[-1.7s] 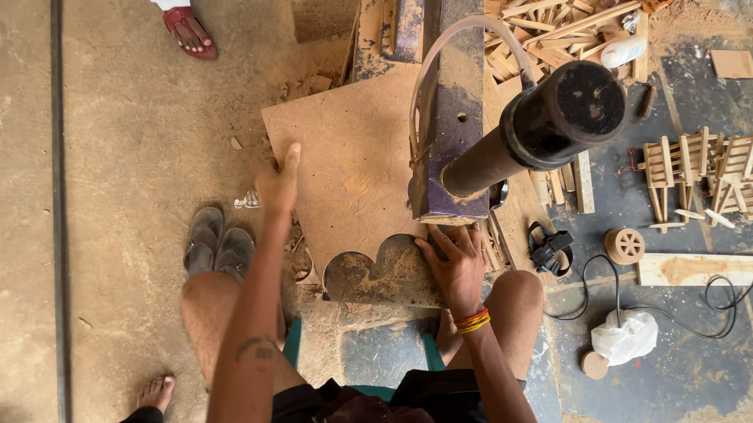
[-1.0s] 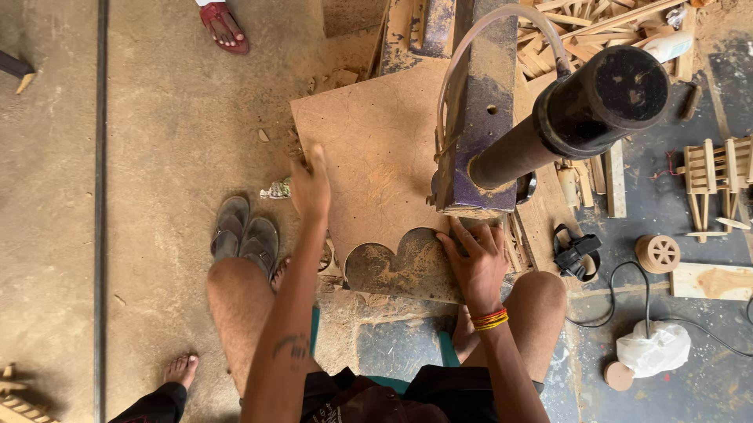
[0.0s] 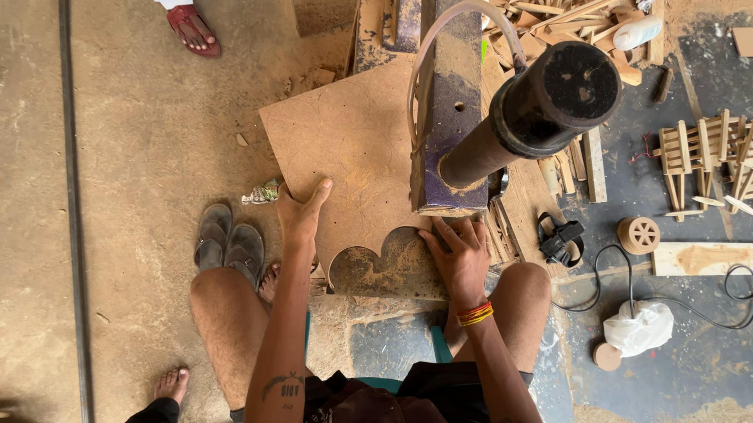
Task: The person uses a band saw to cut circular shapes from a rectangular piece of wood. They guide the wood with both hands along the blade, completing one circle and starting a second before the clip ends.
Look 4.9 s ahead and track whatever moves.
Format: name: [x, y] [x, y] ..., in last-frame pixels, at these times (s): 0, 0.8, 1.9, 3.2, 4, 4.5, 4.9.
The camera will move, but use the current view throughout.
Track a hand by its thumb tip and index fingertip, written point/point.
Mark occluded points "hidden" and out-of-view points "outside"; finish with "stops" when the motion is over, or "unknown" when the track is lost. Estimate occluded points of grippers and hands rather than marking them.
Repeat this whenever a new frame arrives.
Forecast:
brown fibreboard sheet with curved cutouts: [362, 162] [358, 168] [357, 174] [355, 175] [351, 176] stops
left hand: [330, 182]/[306, 174] [327, 190]/[300, 184] [397, 270]/[389, 194] [396, 247]/[394, 193] stops
right hand: [422, 234]/[437, 216] [423, 236]/[438, 219] [423, 241]/[438, 224] [429, 239]/[445, 226] [428, 237]/[446, 230] [429, 235]/[445, 226] [431, 234]/[446, 223]

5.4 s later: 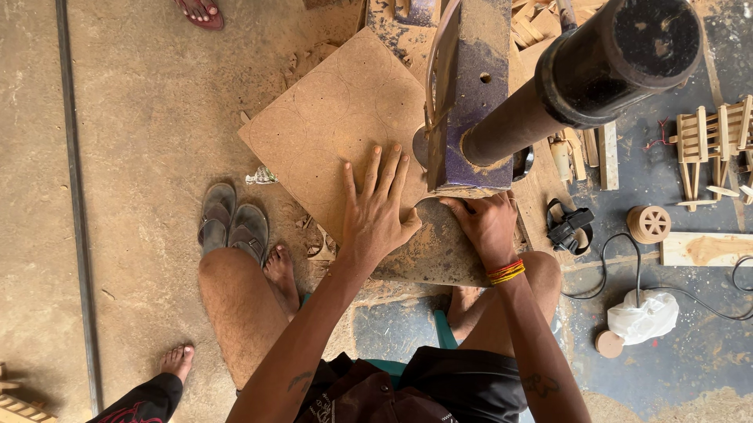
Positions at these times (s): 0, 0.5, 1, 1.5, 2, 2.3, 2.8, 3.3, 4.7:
brown fibreboard sheet with curved cutouts: [355, 146] [352, 150] [349, 155] [345, 156] [345, 157] [344, 161] stops
left hand: [410, 213]/[401, 158] [410, 216]/[400, 159] [413, 214]/[398, 159] [415, 214]/[398, 158] [421, 213]/[400, 159] [423, 245]/[402, 175] [428, 238]/[405, 174] [429, 236]/[405, 173] [434, 231]/[404, 171]
right hand: [443, 205]/[459, 195] [445, 203]/[457, 192] [456, 200]/[471, 200] [455, 198]/[468, 181] [454, 194]/[464, 178] [454, 195]/[467, 181] [455, 192]/[470, 179] [459, 189]/[464, 171] [461, 177]/[464, 164]

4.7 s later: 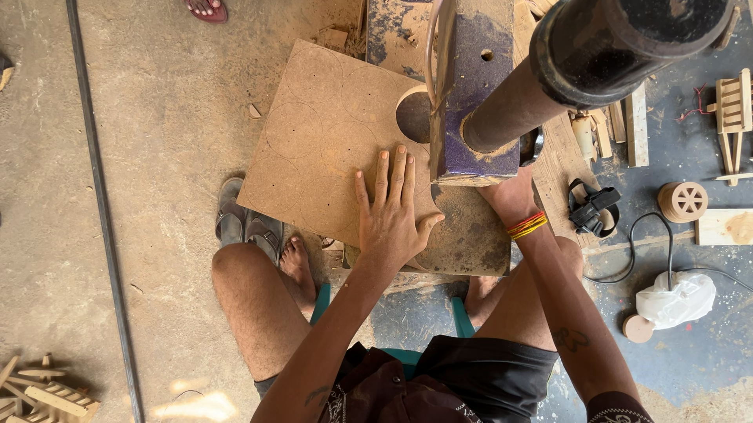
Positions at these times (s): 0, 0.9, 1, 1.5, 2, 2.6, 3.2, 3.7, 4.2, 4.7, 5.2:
brown fibreboard sheet with curved cutouts: [344, 154] [349, 163] [348, 164] [349, 166] [346, 168] [352, 174] [345, 177] [344, 178] [342, 178] [345, 190] [343, 188]
left hand: [442, 219]/[407, 158] [446, 215]/[407, 159] [447, 216]/[407, 161] [448, 215]/[408, 163] [445, 217]/[404, 163] [308, 179]/[248, 139] [300, 195]/[263, 169] [301, 200]/[261, 176] [303, 202]/[261, 183] [305, 219]/[263, 200] [310, 218]/[262, 203]
right hand: [470, 161]/[473, 146] [469, 155]/[476, 139] [471, 148]/[478, 134] [459, 161]/[466, 126] [528, 236]/[532, 246] [368, 266]/[404, 224] [350, 262]/[408, 217] [353, 267]/[408, 217] [359, 268]/[410, 214] [368, 278]/[415, 224] [372, 277]/[417, 219]

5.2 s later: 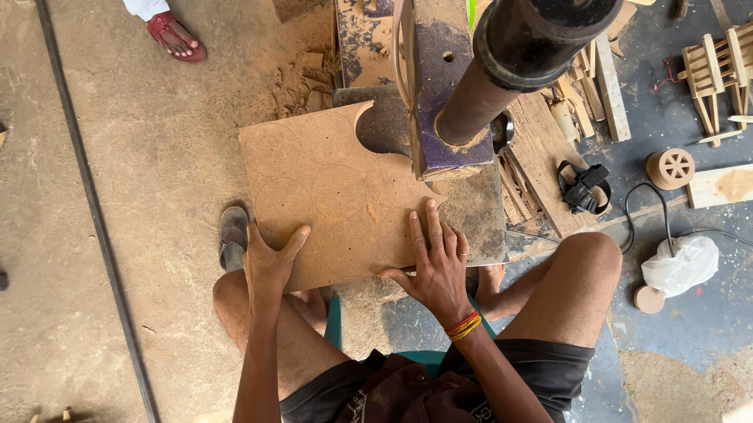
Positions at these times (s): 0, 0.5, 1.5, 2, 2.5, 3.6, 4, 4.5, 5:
left hand: [311, 231]/[262, 223] [310, 231]/[264, 225] [308, 226]/[263, 217] [310, 226]/[263, 217] [311, 225]/[266, 219] [314, 230]/[263, 225] [372, 206]/[352, 169] [395, 181]/[403, 151] [397, 178]/[404, 147]
right hand: [378, 278]/[413, 216] [379, 277]/[413, 215] [377, 273]/[410, 212] [378, 273]/[411, 210] [378, 272]/[411, 208] [385, 272]/[412, 207] [388, 273]/[414, 207] [420, 225]/[442, 193] [421, 219]/[443, 185]

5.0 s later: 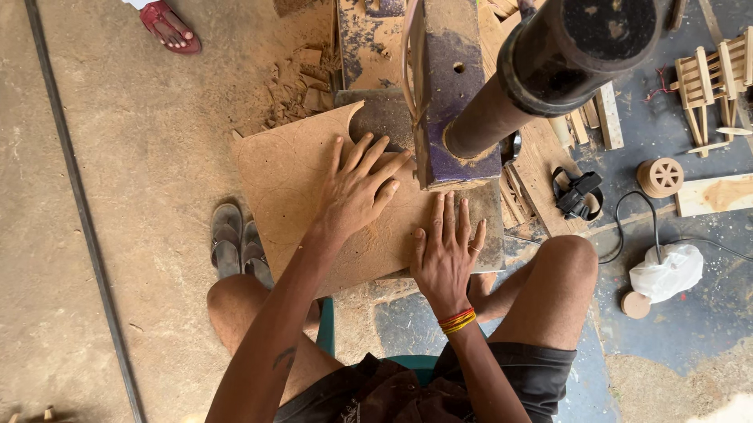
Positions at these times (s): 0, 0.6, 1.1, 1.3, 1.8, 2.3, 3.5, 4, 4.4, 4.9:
brown fibreboard sheet with curved cutouts: [345, 200] [345, 210] [348, 211] [346, 214] [347, 215] [348, 215] [348, 218] [350, 218] [349, 218] [350, 225]
left hand: [397, 185]/[406, 155] [398, 188]/[404, 155] [399, 184]/[403, 151] [398, 185]/[401, 153] [399, 182]/[402, 149] [399, 180]/[401, 146] [400, 176]/[397, 142] [401, 176]/[398, 142] [400, 175]/[396, 139] [399, 176]/[391, 141]
right hand: [422, 228]/[444, 195] [426, 230]/[445, 194] [429, 224]/[445, 189] [431, 227]/[446, 192] [434, 221]/[447, 188] [436, 218]/[447, 187] [442, 212]/[453, 191] [444, 208]/[449, 193] [444, 206]/[449, 186] [446, 203]/[447, 190]

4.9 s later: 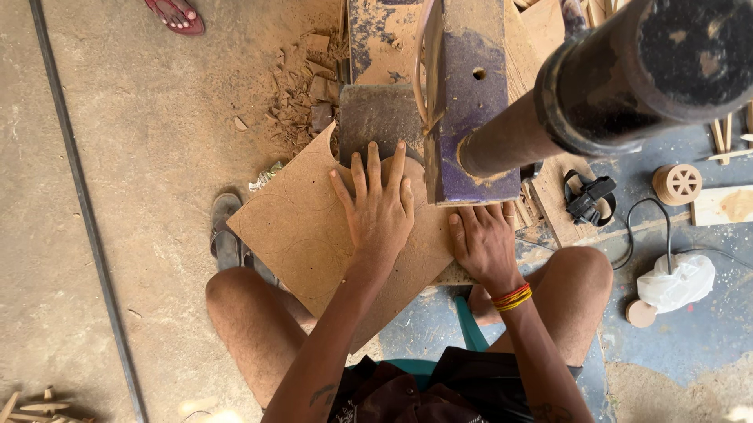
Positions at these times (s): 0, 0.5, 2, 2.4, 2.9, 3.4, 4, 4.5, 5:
brown fibreboard sheet with curved cutouts: [352, 233] [352, 246] [355, 244] [353, 248] [361, 259] [360, 253] stops
left hand: [405, 183]/[399, 146] [408, 189]/[399, 152] [400, 189]/[400, 152] [401, 191]/[399, 153] [404, 199]/[404, 162] [401, 194]/[395, 157] [399, 188]/[393, 150] [403, 200]/[403, 162] [405, 200]/[401, 161]
right hand: [454, 215]/[455, 200] [462, 213]/[465, 192] [460, 200]/[465, 190] [459, 200]/[462, 192] [467, 207]/[464, 188] [462, 200]/[462, 181] [457, 190]/[463, 182] [463, 200]/[474, 173] [464, 195]/[472, 170]

